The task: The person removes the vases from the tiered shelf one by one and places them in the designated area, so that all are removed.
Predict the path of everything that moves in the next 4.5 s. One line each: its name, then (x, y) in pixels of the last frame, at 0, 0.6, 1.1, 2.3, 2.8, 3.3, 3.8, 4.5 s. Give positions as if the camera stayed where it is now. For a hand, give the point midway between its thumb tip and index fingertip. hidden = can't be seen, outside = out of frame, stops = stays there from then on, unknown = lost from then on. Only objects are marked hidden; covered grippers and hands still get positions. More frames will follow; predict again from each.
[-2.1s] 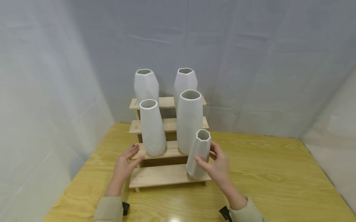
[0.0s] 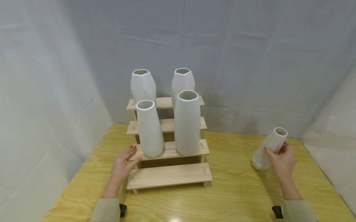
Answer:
small ribbed white vase: (269, 149) (285, 149) (294, 150) stops
right hand: (266, 143) (281, 143) (290, 143) (293, 142) (286, 142) (251, 141) (214, 137) (192, 128)

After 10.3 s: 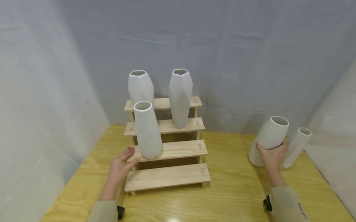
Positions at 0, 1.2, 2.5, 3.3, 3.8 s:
right hand: (262, 140) (261, 141) (245, 157) (206, 146) (185, 140)

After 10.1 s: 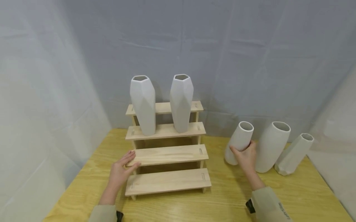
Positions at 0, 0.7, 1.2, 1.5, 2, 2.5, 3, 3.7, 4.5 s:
right hand: (233, 142) (234, 144) (234, 144) (234, 144) (234, 144) (236, 145) (235, 146) (217, 139) (195, 121)

